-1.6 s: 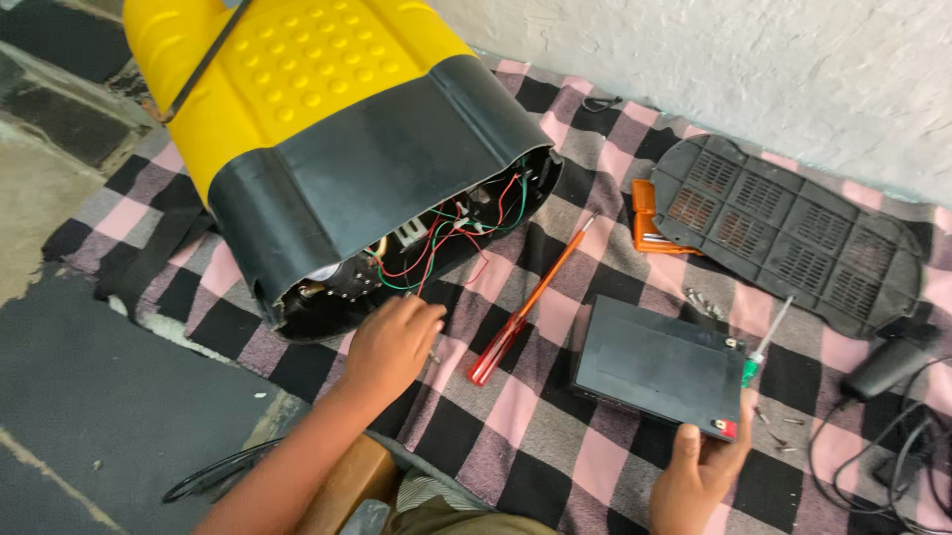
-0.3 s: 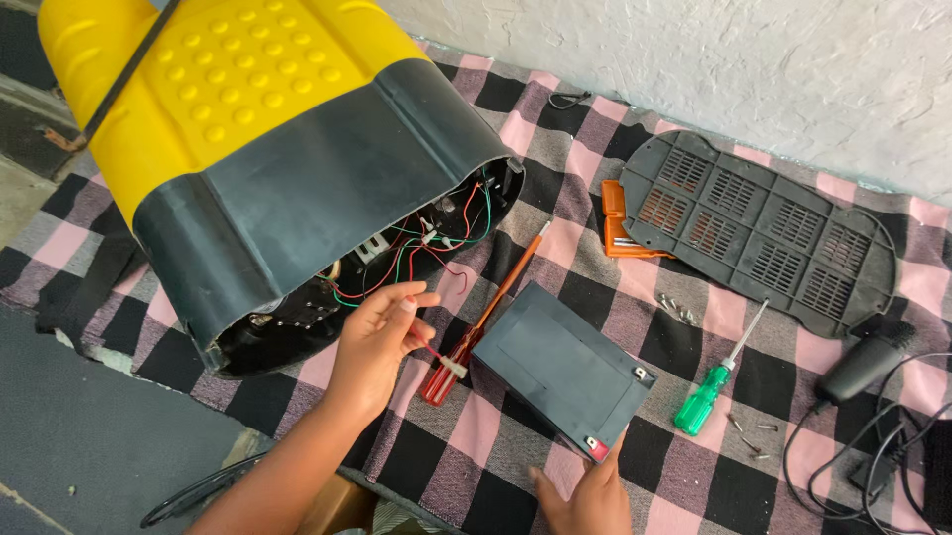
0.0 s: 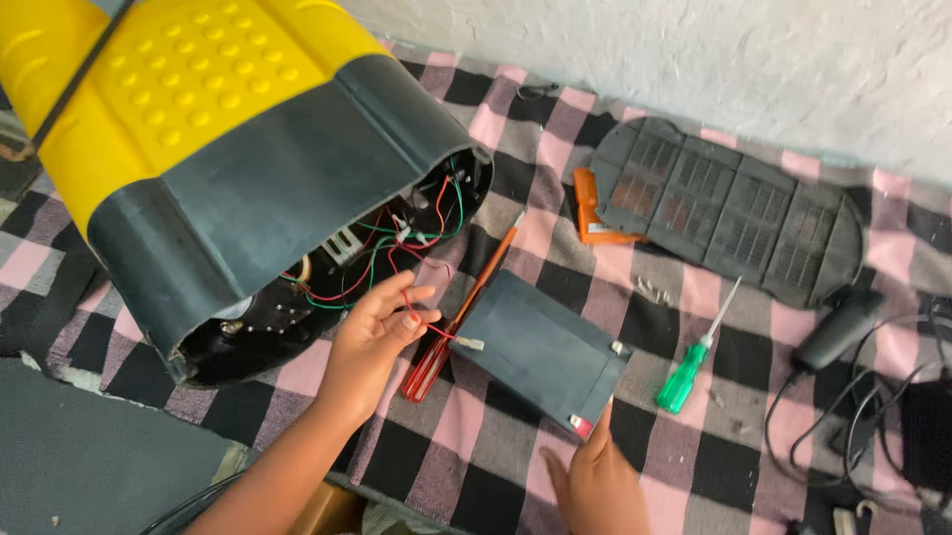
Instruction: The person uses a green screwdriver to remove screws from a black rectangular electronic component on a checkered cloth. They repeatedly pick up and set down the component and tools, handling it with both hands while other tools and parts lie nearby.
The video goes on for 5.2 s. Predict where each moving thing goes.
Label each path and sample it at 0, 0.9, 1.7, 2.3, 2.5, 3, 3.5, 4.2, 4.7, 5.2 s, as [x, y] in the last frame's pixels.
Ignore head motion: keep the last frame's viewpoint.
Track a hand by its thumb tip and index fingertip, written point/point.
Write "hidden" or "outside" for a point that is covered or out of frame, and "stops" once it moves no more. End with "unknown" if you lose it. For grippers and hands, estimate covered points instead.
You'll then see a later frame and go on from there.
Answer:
black rectangular battery: [541, 354] [552, 343] [552, 343] [552, 343] [552, 343] [552, 343] [552, 343] [569, 347] [526, 302] [542, 302]
left hand: [408, 307]/[408, 273] [530, 465]/[501, 437] [533, 457]/[529, 448] [527, 455]/[524, 443] [540, 463]/[527, 454] [525, 489]/[532, 477] [534, 483]/[531, 457] [569, 482]/[593, 453] [566, 478]/[593, 446] [563, 470]/[591, 442]
right hand: [547, 446]/[614, 394] [618, 417]/[651, 437] [642, 420]/[651, 440] [621, 396]/[626, 381] [623, 389]/[624, 377] [616, 408]/[625, 399] [635, 419]/[640, 405] [579, 421]/[678, 332] [548, 362]/[631, 268] [561, 370]/[629, 297]

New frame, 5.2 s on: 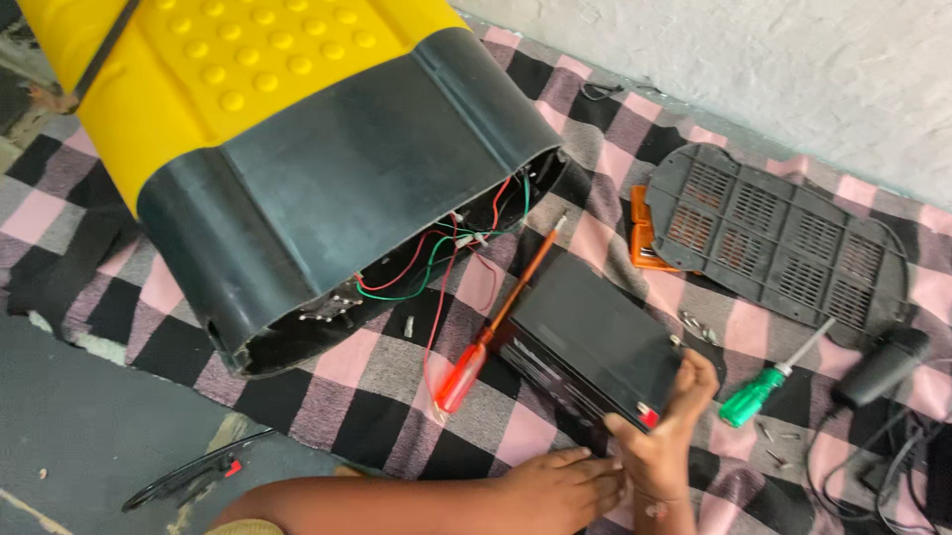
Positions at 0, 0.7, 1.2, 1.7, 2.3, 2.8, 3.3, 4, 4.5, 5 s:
black rectangular battery: [595, 346] [566, 339] [609, 361] [598, 351] stops
left hand: [589, 519]/[619, 492] [573, 534]/[616, 490] [589, 518]/[614, 501] outside/[588, 502] [564, 521]/[597, 486] outside/[626, 453] [536, 404]/[565, 342] [560, 398]/[564, 337] [495, 371]/[519, 333] [502, 371]/[502, 339]
right hand: [605, 419]/[685, 354] [581, 422]/[677, 333] [649, 437]/[751, 334] [576, 416]/[658, 327] [462, 446]/[499, 362] [547, 365]/[599, 298] [534, 453]/[556, 395] [557, 388]/[622, 339] [585, 464]/[597, 433] [583, 422]/[626, 370]

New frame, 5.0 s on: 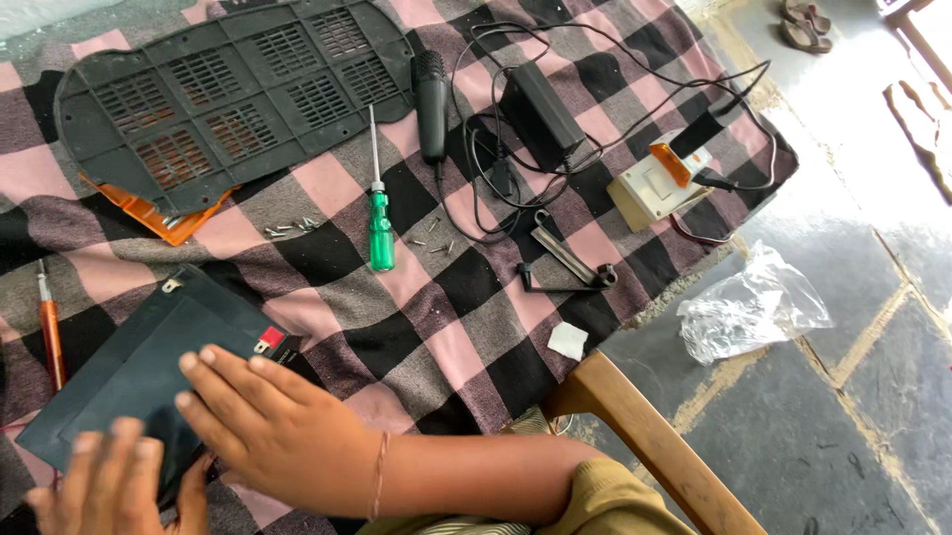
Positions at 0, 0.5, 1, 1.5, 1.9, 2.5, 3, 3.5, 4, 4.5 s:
black rectangular battery: [152, 383] [152, 383] [152, 383] [173, 404] [206, 388] [181, 390] [170, 396] [181, 397] stops
left hand: [181, 471]/[143, 451] [207, 477]/[178, 476] [110, 502]/[13, 499] [122, 492]/[22, 467] [134, 488]/[38, 452] [135, 473]/[32, 442] [135, 483]/[35, 452] [153, 479]/[56, 446] [153, 485]/[51, 452] [155, 482]/[58, 450]
right hand: [225, 465]/[188, 396] outside/[80, 482] [120, 518]/[35, 452] [270, 350]/[240, 338] [216, 312]/[192, 239] [258, 365]/[249, 343] [129, 531]/[120, 407] [134, 531]/[129, 441] [138, 532]/[133, 446] [146, 526]/[135, 448]

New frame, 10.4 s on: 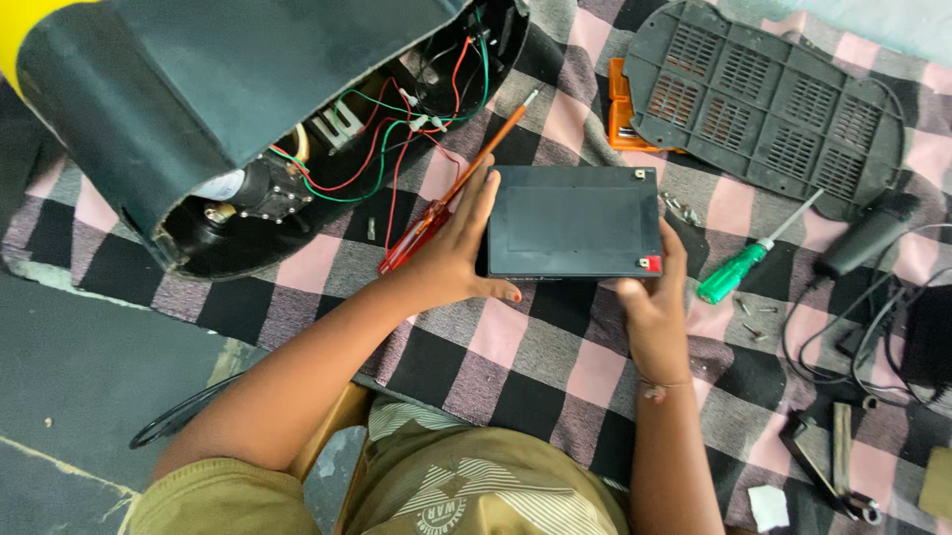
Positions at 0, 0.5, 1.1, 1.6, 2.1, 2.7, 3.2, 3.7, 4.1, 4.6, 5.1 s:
black rectangular battery: [573, 223] [557, 227] [545, 231] [546, 237] [548, 241] [547, 245] [559, 247] [560, 238] [533, 233] [542, 234] [558, 249]
left hand: [516, 304]/[494, 173] [510, 290]/[481, 173] [504, 288]/[471, 182] [504, 299]/[466, 183] [506, 300]/[466, 186] [500, 302]/[466, 205] [507, 304]/[480, 213] [501, 293]/[469, 204] [506, 295]/[468, 208] [506, 299]/[455, 207] [492, 273]/[471, 203]
right hand: [617, 273]/[651, 224] [581, 281]/[632, 224] [602, 299]/[631, 225] [602, 304]/[632, 232] [602, 310]/[633, 236] [604, 300]/[649, 265] [498, 234]/[540, 169] [476, 270]/[525, 187] [483, 300]/[482, 252] [706, 326]/[667, 281] [687, 165]/[634, 130]

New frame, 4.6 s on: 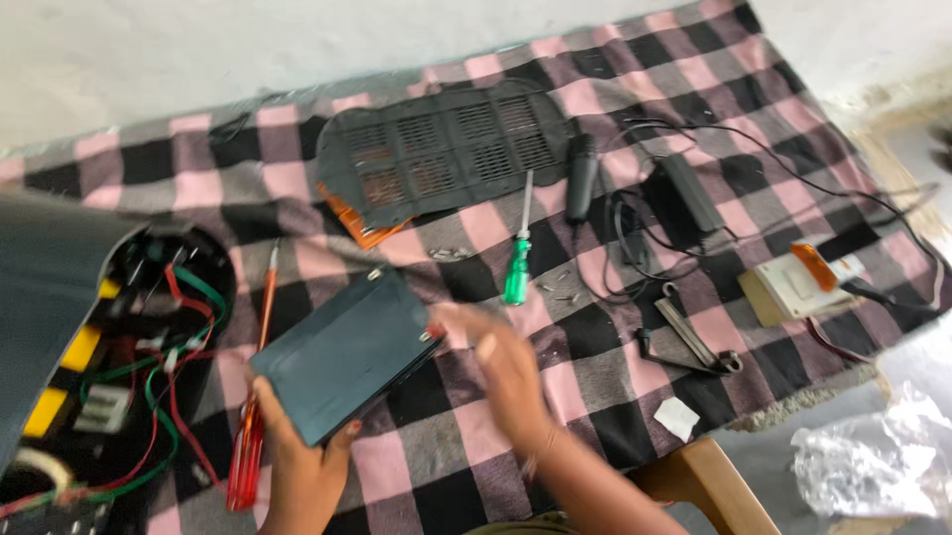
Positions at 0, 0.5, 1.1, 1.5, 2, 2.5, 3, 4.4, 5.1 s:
black rectangular battery: [347, 354] [360, 360] [365, 372] [370, 371] [381, 343] [369, 356] [373, 358] [382, 342] [382, 342]
left hand: [357, 426]/[254, 389] [311, 427]/[265, 376] [354, 445]/[287, 364] [348, 443]/[304, 379] [349, 438]/[288, 369] [314, 358]/[283, 338] [287, 373]/[283, 339] [357, 445]/[265, 370] outside/[400, 517]
right hand: [479, 350]/[443, 330] [399, 237]/[357, 229] [450, 324]/[422, 293] [460, 388]/[454, 347] [474, 352]/[461, 315] [440, 384]/[450, 327] [442, 385]/[449, 325] [440, 398]/[463, 313] [502, 508]/[477, 433]

